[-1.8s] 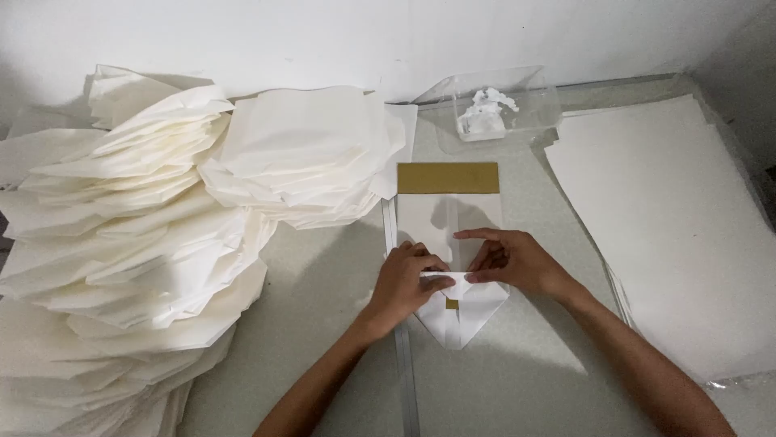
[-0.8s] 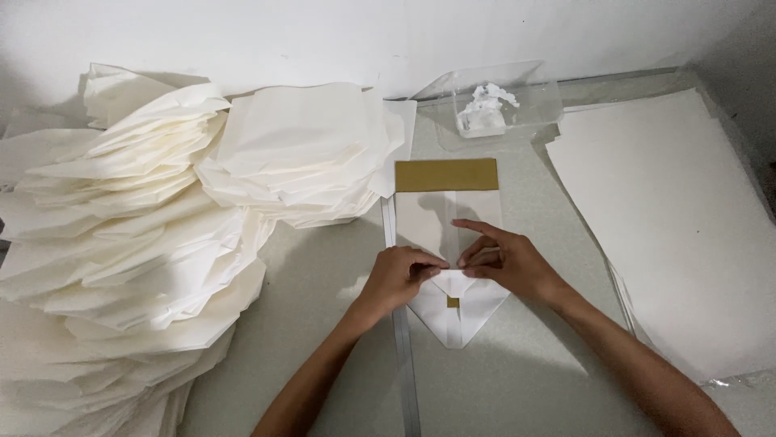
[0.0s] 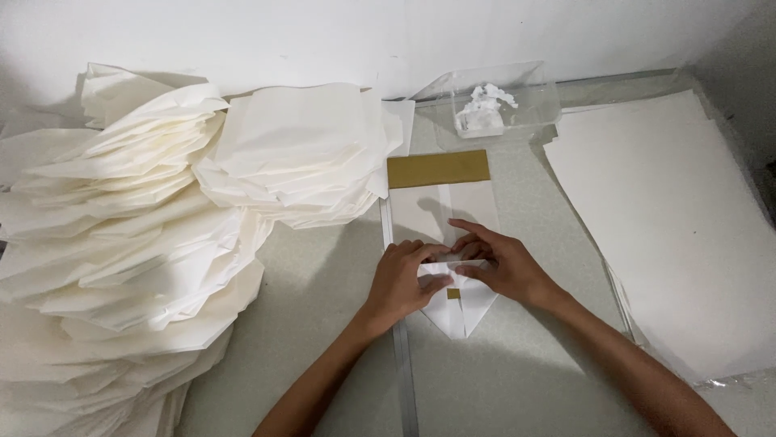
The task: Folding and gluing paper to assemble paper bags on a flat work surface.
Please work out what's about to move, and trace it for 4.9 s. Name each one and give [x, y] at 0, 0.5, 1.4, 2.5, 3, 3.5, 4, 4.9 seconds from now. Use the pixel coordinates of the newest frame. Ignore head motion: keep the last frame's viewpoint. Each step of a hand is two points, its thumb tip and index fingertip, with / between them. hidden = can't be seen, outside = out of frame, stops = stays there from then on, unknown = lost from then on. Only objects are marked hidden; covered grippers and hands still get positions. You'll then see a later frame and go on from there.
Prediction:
left hand: [450, 278]/[451, 252] [441, 283]/[446, 276] [440, 276]/[439, 275] [446, 290]/[433, 285] [454, 283]/[442, 265] [442, 278]/[449, 255] [439, 269]/[451, 251] [451, 277]/[452, 249]

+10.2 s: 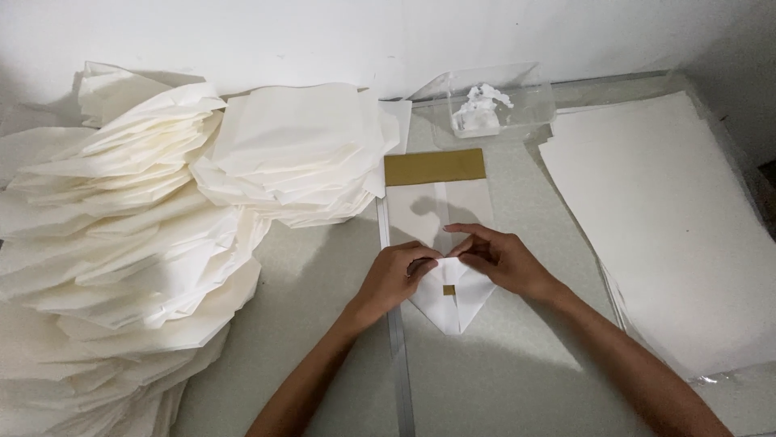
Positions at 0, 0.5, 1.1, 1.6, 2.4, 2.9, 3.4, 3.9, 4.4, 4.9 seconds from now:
left hand: [435, 257]/[441, 258] [447, 287]/[445, 278] [448, 329]/[440, 322] [443, 304]/[447, 301] [425, 297]/[420, 307] [431, 296]/[422, 305] [431, 311]/[426, 310] [427, 311]/[421, 306] [429, 306]/[418, 302] [431, 299]/[423, 297]
right hand: [460, 259]/[446, 226] [457, 271]/[437, 248] [454, 297]/[431, 243] [454, 332]/[438, 282] [481, 300]/[481, 302] [472, 301]/[460, 299] [469, 307]/[457, 297] [474, 309]/[452, 280] [477, 308]/[450, 283] [472, 300]/[462, 257]

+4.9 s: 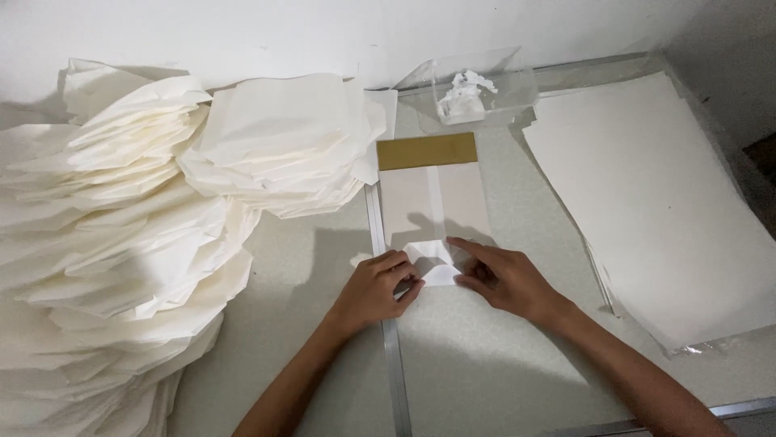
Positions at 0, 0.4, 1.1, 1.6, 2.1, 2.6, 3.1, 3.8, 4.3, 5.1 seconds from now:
left hand: [421, 283]/[414, 281] [424, 277]/[422, 277] [435, 274]/[421, 271] [422, 275]/[419, 272] [423, 292]/[416, 288] [415, 285]/[418, 278] [414, 284]/[417, 276] [410, 296]/[412, 287] [409, 287]/[407, 280] [423, 275]/[412, 273]
right hand: [461, 282]/[449, 239] [461, 279]/[453, 238] [447, 280]/[449, 240] [468, 274]/[456, 230] [480, 285]/[455, 268] [476, 280]/[451, 247] [468, 283]/[446, 254] [465, 293]/[443, 280] [469, 285]/[448, 248] [461, 274]/[452, 242]

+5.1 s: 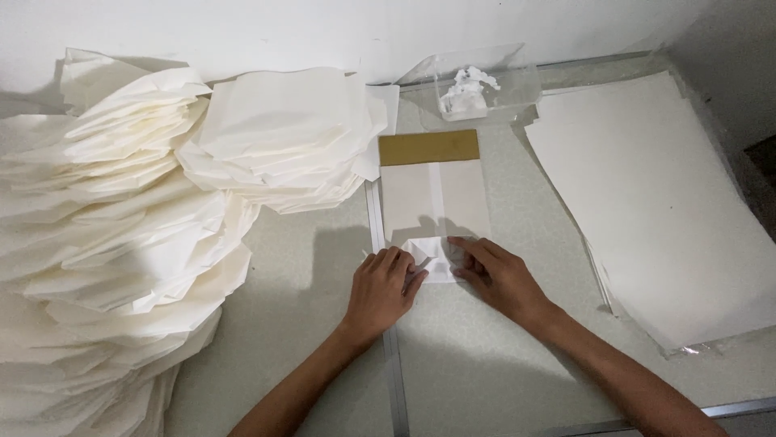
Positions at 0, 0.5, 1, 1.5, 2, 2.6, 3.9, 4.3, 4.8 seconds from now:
left hand: [422, 272]/[411, 271] [425, 274]/[408, 272] [421, 274]/[411, 272] [421, 273]/[410, 271] [405, 275]/[410, 270] [430, 276]/[410, 272] [428, 277]/[409, 272] [421, 264]/[407, 271] [429, 280]/[415, 268]
right hand: [460, 272]/[452, 240] [457, 280]/[453, 232] [463, 277]/[471, 213] [464, 275]/[477, 204] [467, 274]/[469, 211] [453, 276]/[462, 216] [457, 275]/[457, 220] [454, 266]/[453, 219] [462, 269]/[452, 230]

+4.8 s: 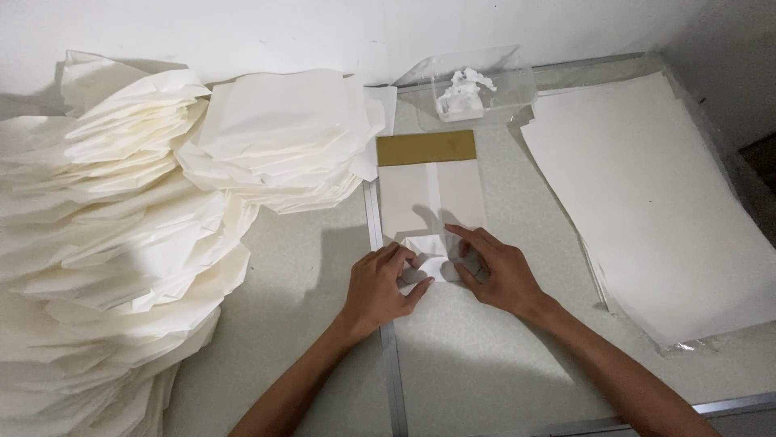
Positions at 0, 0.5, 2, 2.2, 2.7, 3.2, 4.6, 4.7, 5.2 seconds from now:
right hand: [460, 267]/[449, 228] [469, 248]/[462, 232] [446, 126]/[452, 100] [457, 135]/[461, 113] [447, 122]/[446, 116] [449, 131]/[444, 103] [433, 318]/[424, 279] [431, 317]/[422, 277] [435, 311]/[427, 280]

